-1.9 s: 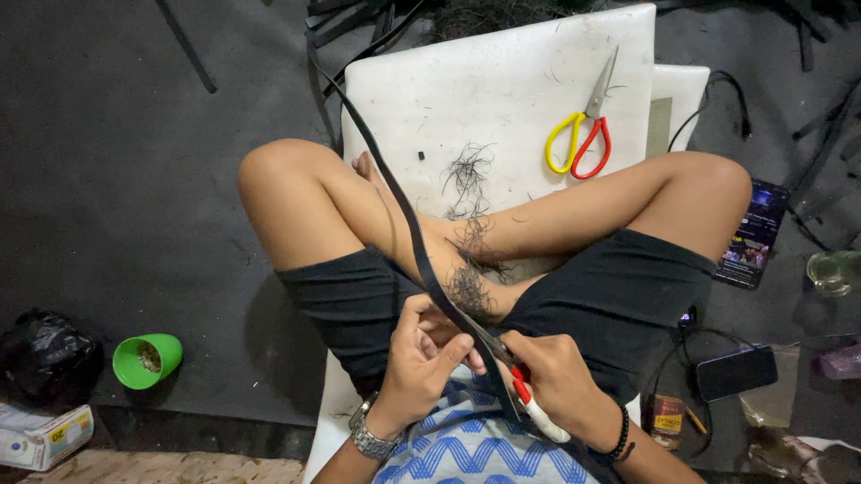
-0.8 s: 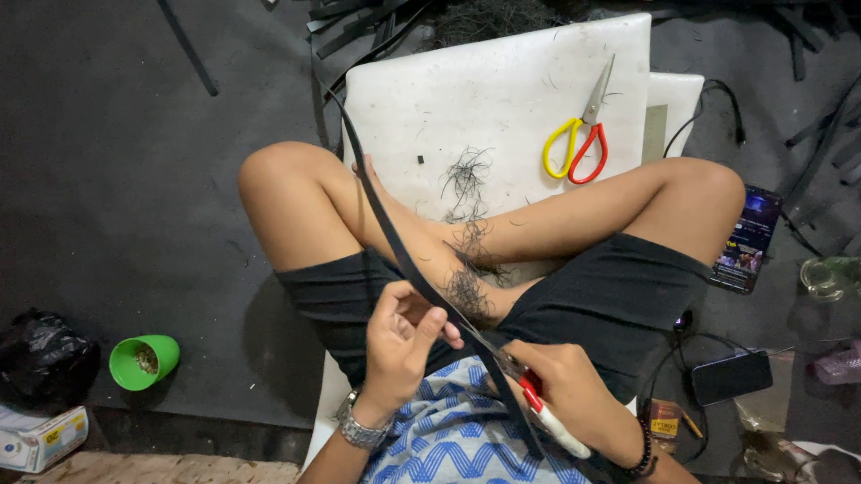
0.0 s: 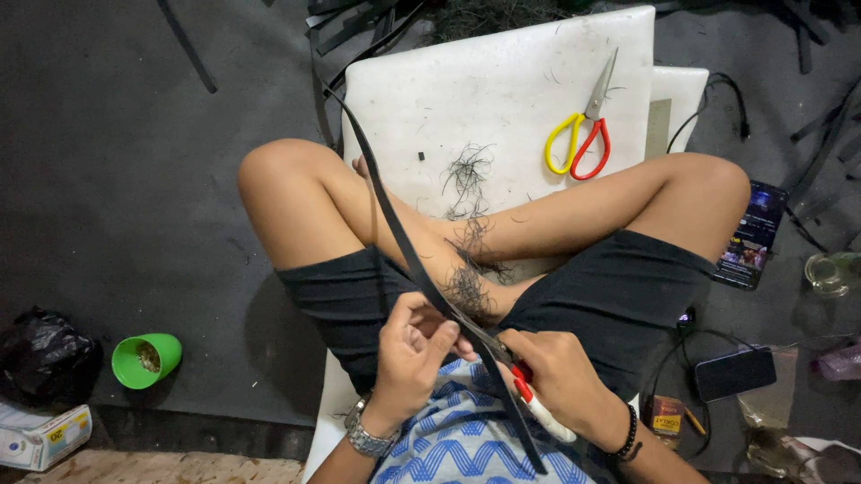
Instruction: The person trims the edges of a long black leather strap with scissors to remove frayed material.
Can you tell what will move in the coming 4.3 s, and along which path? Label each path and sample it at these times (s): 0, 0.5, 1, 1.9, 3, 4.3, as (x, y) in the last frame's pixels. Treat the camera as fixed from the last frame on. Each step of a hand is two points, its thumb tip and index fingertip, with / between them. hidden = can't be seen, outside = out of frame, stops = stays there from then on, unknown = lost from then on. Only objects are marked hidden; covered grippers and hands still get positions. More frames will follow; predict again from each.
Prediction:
long black leather strap: (416, 269) (416, 271) (434, 273) (417, 279) stops
red and white handled scissors: (518, 376) (516, 376) (541, 382) (523, 375) (518, 369) (529, 374)
right hand: (492, 364)/(503, 358) (497, 363)/(502, 371) (507, 377)/(511, 378) (501, 363)/(514, 365) (498, 359)/(507, 358) (506, 363)/(524, 364)

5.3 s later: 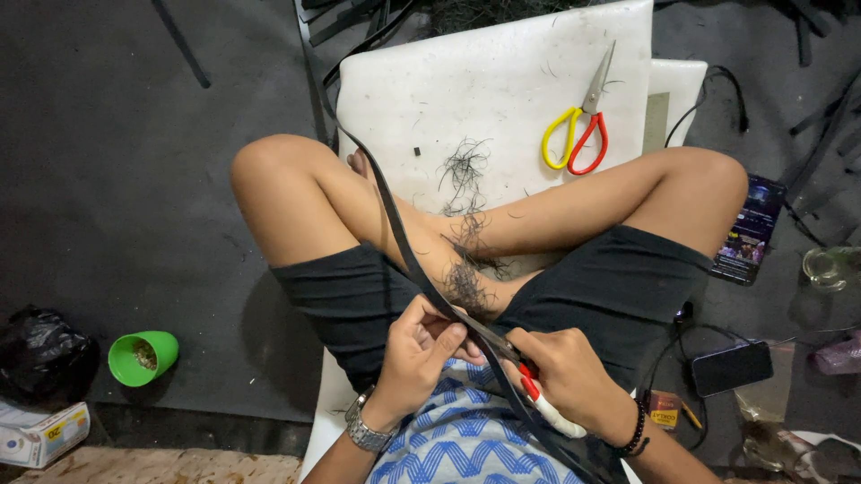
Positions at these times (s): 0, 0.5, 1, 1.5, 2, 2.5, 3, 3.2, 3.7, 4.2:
long black leather strap: (422, 280) (433, 281) (421, 283) (417, 285) (420, 285) (432, 278) (441, 277) (430, 278) (424, 279) (422, 280)
red and white handled scissors: (525, 372) (533, 374) (520, 368) (517, 368) (516, 363) (568, 366) (543, 378) (579, 352) (524, 370) (526, 370)
left hand: (460, 331)/(456, 322) (449, 318)/(448, 302) (448, 317)/(446, 303) (446, 322)/(446, 308) (451, 324)/(450, 312) (458, 307)/(454, 294) (445, 300)/(446, 289) (439, 304)/(445, 293) (451, 312)/(451, 303) (453, 318)/(453, 304)
right hand: (505, 362)/(520, 364) (500, 368)/(506, 371) (502, 359)/(507, 345) (500, 359)/(512, 360) (501, 356)/(510, 353) (533, 364)/(534, 350) (527, 385)/(524, 365) (542, 342)/(545, 350) (500, 367)/(509, 344) (503, 366)/(510, 345)

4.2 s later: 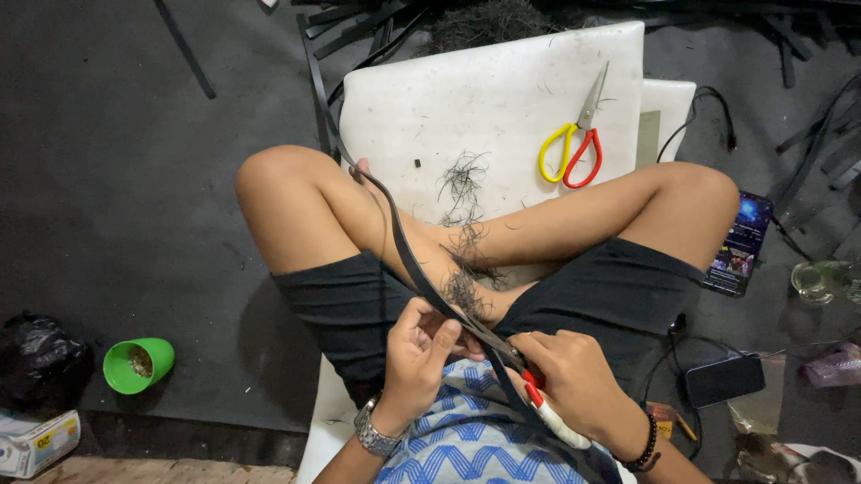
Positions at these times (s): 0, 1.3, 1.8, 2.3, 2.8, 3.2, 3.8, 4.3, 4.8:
long black leather strap: (426, 288) (446, 290) (424, 287) (422, 286) (418, 285) (414, 285) (414, 288) (429, 291) (420, 292)
red and white handled scissors: (527, 378) (536, 381) (520, 379) (518, 378) (513, 378) stops
left hand: (457, 325)/(456, 312) (463, 332)/(466, 315) (446, 319)/(444, 305) (452, 328)/(450, 315) (440, 318)/(435, 308) (443, 321)/(435, 313) (441, 322)/(434, 315) (453, 332)/(447, 326) (437, 316)/(430, 315)
right hand: (505, 374)/(512, 354) (503, 374)/(511, 379) (495, 373)/(503, 360) (501, 365)/(512, 369) (495, 367)/(508, 362) (491, 366)/(502, 367) (490, 365)/(503, 361) (490, 363)/(505, 367) (489, 364)/(498, 364)

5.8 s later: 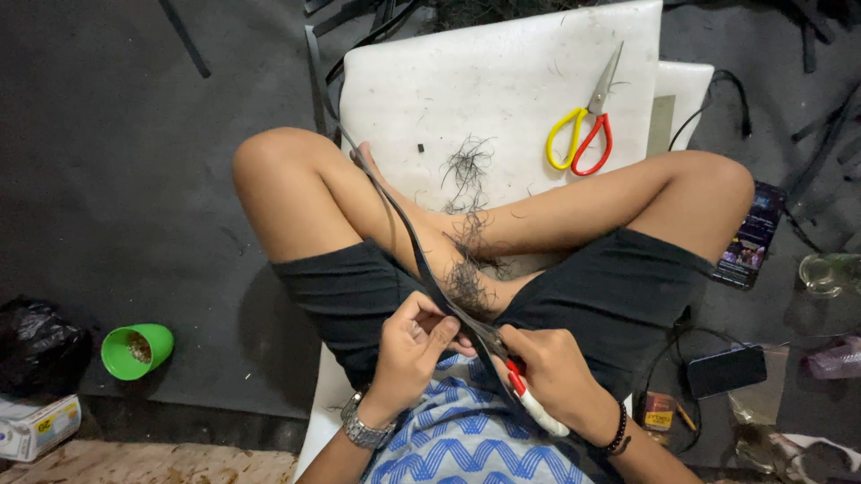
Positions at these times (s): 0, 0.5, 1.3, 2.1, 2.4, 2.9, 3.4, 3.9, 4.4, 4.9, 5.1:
left hand: (454, 324)/(446, 322) (437, 307)/(435, 305) (443, 314)/(441, 312) (438, 309)/(433, 308) (438, 311)/(434, 310) (436, 312)/(434, 309) (450, 322)/(455, 316) (441, 312)/(440, 311) (441, 314)/(438, 314) (452, 322)/(457, 314) (440, 311)/(438, 309)

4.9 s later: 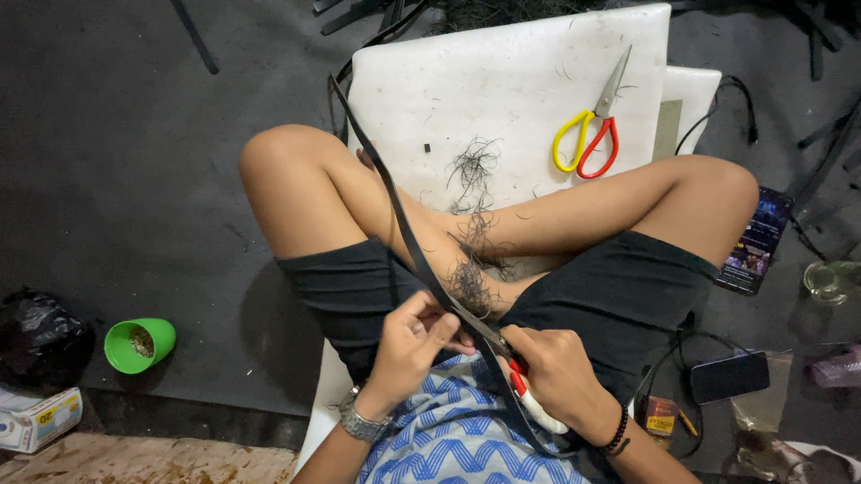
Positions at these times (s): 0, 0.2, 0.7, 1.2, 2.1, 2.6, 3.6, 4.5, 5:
red and white handled scissors: (514, 368) (512, 370) (511, 370) (513, 370) (532, 360) (523, 368) (509, 360) (518, 370) (517, 370)
left hand: (455, 321)/(460, 312) (443, 310)/(441, 308) (448, 314)/(445, 313) (448, 318)/(443, 319) (459, 321)/(453, 325) (436, 304)/(437, 295) (453, 320)/(454, 312) (446, 315)/(444, 303) (453, 318)/(449, 310)

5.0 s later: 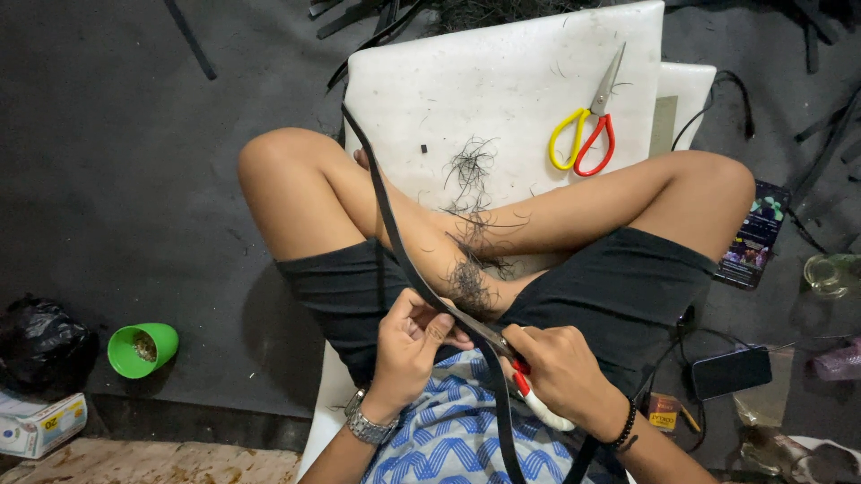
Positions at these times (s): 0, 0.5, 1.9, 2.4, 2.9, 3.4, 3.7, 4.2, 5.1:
right hand: (500, 360)/(514, 355) (490, 363)/(506, 351) stops

